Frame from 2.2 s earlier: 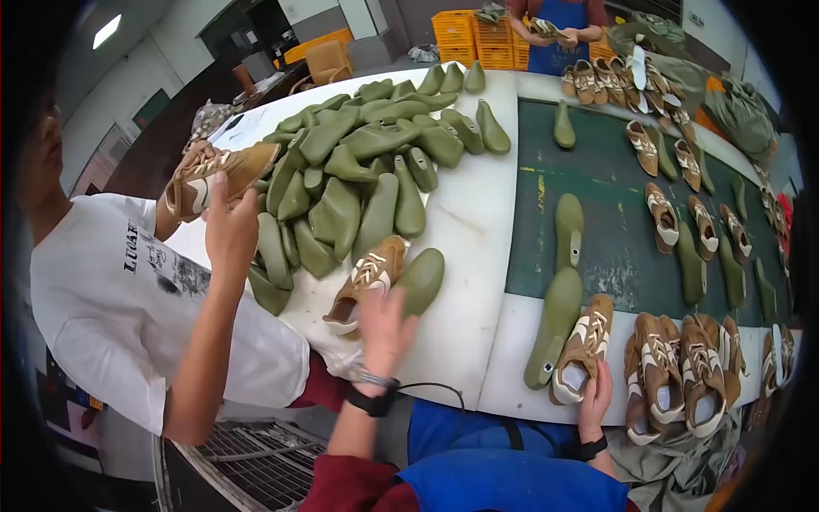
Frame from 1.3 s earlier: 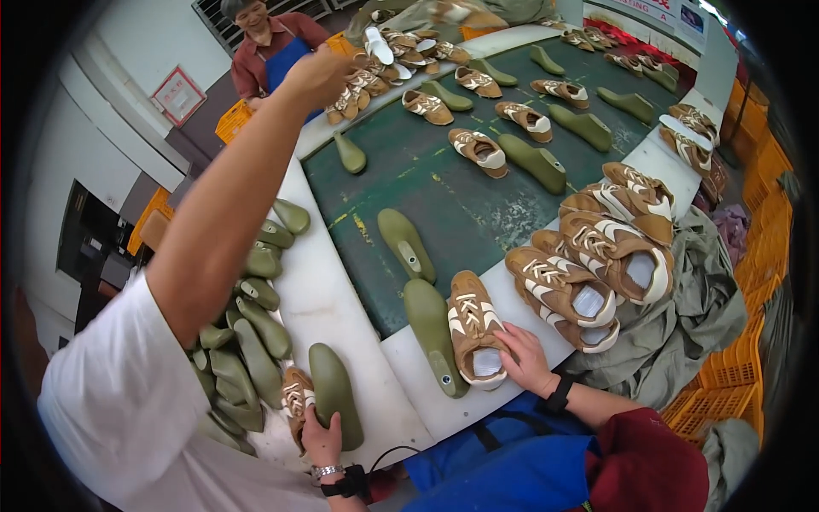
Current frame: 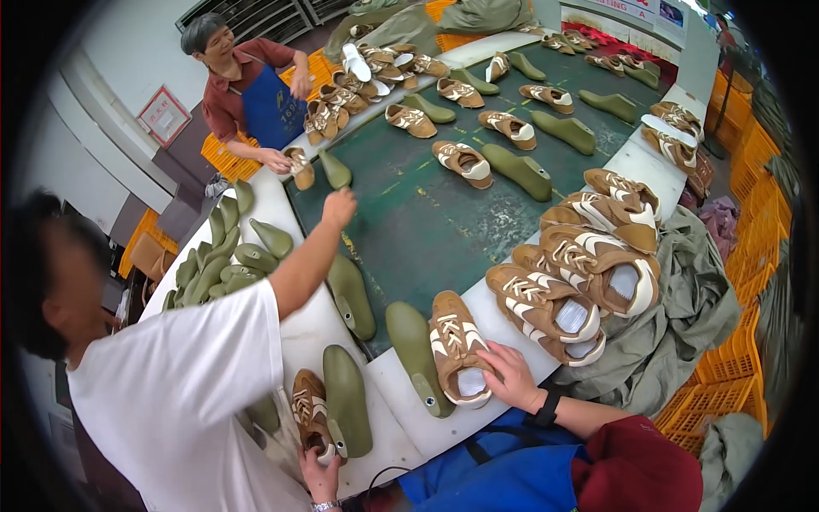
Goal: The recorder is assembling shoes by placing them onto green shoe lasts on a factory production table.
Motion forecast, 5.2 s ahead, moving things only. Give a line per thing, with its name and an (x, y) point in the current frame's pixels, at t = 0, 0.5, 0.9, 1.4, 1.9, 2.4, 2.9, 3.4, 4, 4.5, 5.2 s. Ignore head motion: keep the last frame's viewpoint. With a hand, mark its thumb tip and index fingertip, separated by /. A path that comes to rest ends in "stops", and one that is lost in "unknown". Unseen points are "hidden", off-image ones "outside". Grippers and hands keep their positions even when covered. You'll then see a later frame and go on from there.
left hand: (337, 461)/(318, 451) (342, 462)/(322, 450) (344, 458)/(322, 447) (342, 439)/(318, 425) (455, 419)/(419, 401) (458, 421)/(422, 403) (456, 424)/(423, 406) (463, 413)/(432, 396) (457, 415)/(431, 398) (344, 436)/(318, 428) (347, 430)/(324, 428)
right hand: (484, 375)/(480, 353) (485, 375)/(481, 352) (486, 373)/(482, 351) (482, 375)/(479, 354) (483, 369)/(479, 348) (485, 370)/(482, 349) (485, 373)/(482, 351) (502, 362)/(494, 343) (499, 345)/(491, 329) (488, 352)/(483, 335) (491, 356)/(484, 336)

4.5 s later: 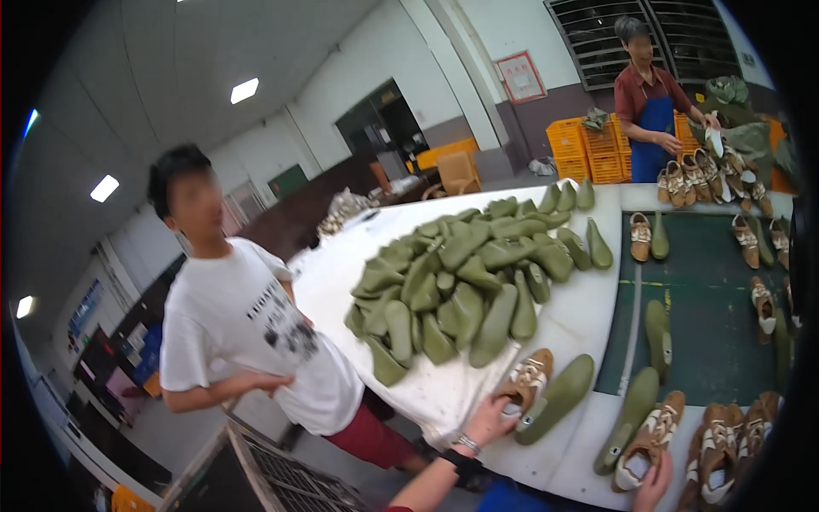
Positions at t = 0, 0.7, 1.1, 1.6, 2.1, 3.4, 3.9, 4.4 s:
brown and white sneaker upper: (522, 387) (521, 382) (527, 383) (530, 382) (538, 346) (663, 301) stops
left hand: (518, 420)/(511, 396) (524, 418)/(513, 401) (531, 421)/(521, 404) (520, 426)/(517, 406) (506, 374)/(504, 361) (554, 409)/(573, 378) (562, 419)/(563, 391) (563, 424)/(568, 400)

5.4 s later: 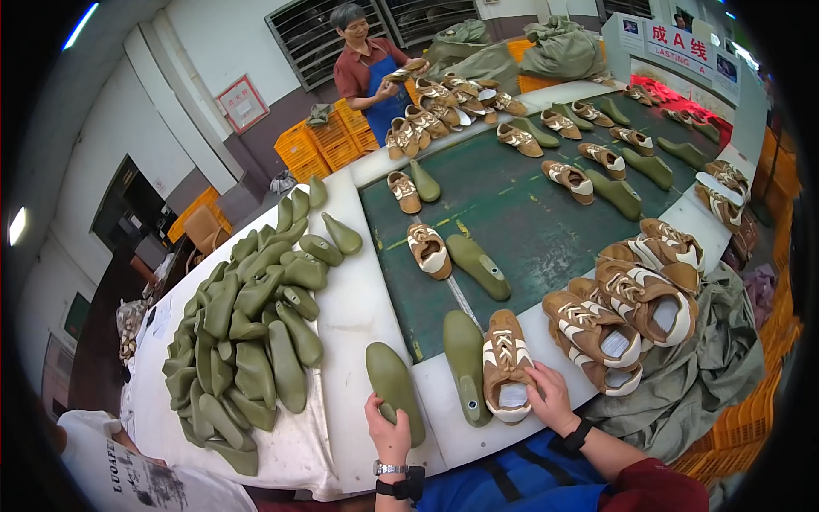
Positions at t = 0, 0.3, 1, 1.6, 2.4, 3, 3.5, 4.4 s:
green shoe last: (287, 365) (287, 365) (287, 365) (287, 365) (287, 365) (280, 350) (327, 396) (386, 388)
left hand: (399, 412)/(379, 398) (396, 404)/(381, 396) (402, 391)/(392, 400) (405, 387)/(395, 391) (351, 385)/(336, 364) (295, 360)/(262, 341) (320, 425)/(298, 413) (330, 346)/(306, 325)
right hand: (529, 390)/(530, 371) (531, 388)/(532, 369) (545, 380)/(543, 362) (545, 371)/(541, 355) (537, 387)/(535, 368) stops

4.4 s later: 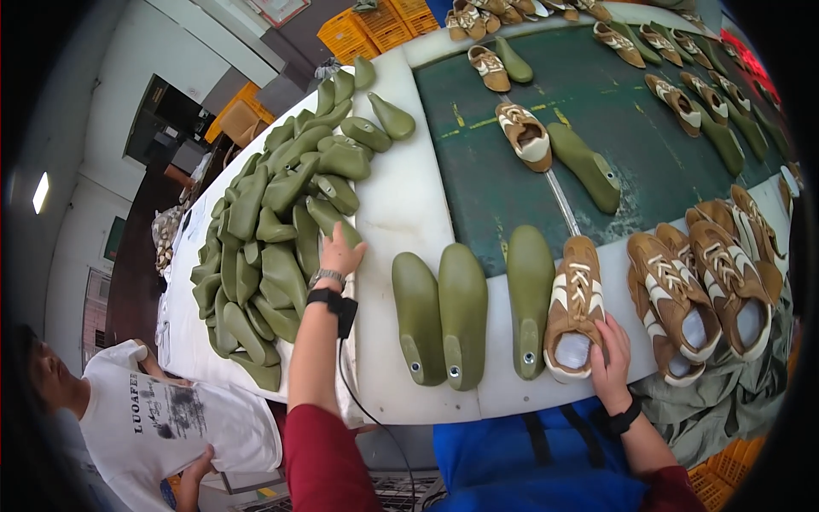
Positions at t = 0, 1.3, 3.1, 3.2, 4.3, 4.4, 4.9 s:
green shoe last: (333, 224) (391, 340) (399, 343) stops
green shoe last: (274, 228) (274, 228) (412, 168) (409, 159) (403, 164) stops
green shoe last: (344, 160) (344, 160) (344, 160) (344, 160) (352, 159) (356, 170) (371, 260)
green shoe last: (337, 193) (337, 193) (337, 193) (337, 193) (325, 173) (330, 186) (340, 281)
left hand: (369, 248)/(343, 222) (417, 363)/(401, 343) (417, 223)/(411, 203) (417, 201)/(415, 171) (362, 188)/(355, 169) (364, 206)/(358, 184) (365, 319)/(364, 290)

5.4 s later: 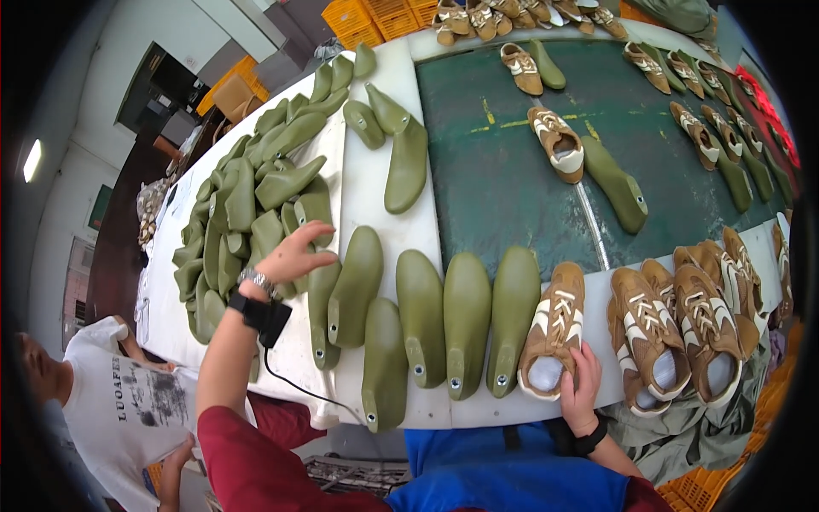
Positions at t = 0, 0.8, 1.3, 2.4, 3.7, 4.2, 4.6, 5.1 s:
green shoe last: (406, 165) (406, 165) (400, 161) (353, 116) stops
green shoe last: (363, 124) (356, 146) (340, 189) (361, 198) (379, 477) (376, 200) (446, 182) (523, 197)
left hand: (333, 260)/(334, 230) (359, 167)/(356, 157) (411, 214)/(411, 172) (364, 214)/(352, 186) unknown
right hand: (566, 376)/(575, 352) (562, 390)/(570, 369) (555, 386)/(564, 362) (553, 376)/(563, 353) (556, 355)/(565, 333) (543, 367)/(554, 344) stops

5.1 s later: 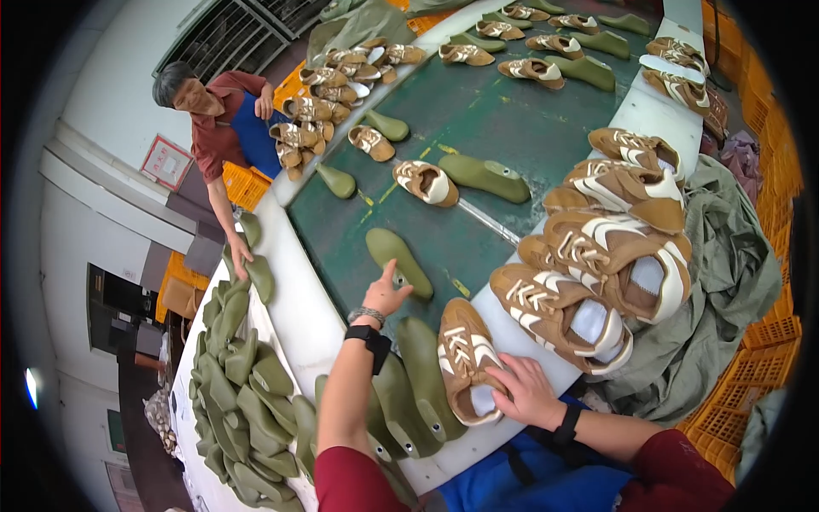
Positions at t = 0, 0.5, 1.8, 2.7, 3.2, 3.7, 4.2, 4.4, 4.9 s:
brown and white sneaker upper: (470, 361) (472, 353) (459, 443) (513, 433) (625, 395) (301, 222) (353, 239) (363, 232) (363, 232)
green shoe last: (390, 476) (390, 476) (390, 476) (390, 476) (367, 458) (364, 447) (363, 447) (367, 443) (372, 450)
green shoe last: (398, 262) (411, 245) stops
left hand: (407, 287)/(390, 259) (471, 463)/(471, 419) (366, 427)/(383, 408) (375, 491)/(357, 478) (394, 466)/(375, 456) (396, 469)/(377, 459) (391, 469)/(374, 459) (392, 463)/(376, 453) (385, 464)/(368, 455)
right hand: (494, 392)/(491, 368) (495, 378)/(494, 352) (534, 433)/(498, 433) (597, 439)/(580, 429) (707, 439)/(703, 386) (315, 243)/(316, 232) (381, 271)/(362, 258) (372, 314)/(358, 304) (439, 421)/(435, 404)

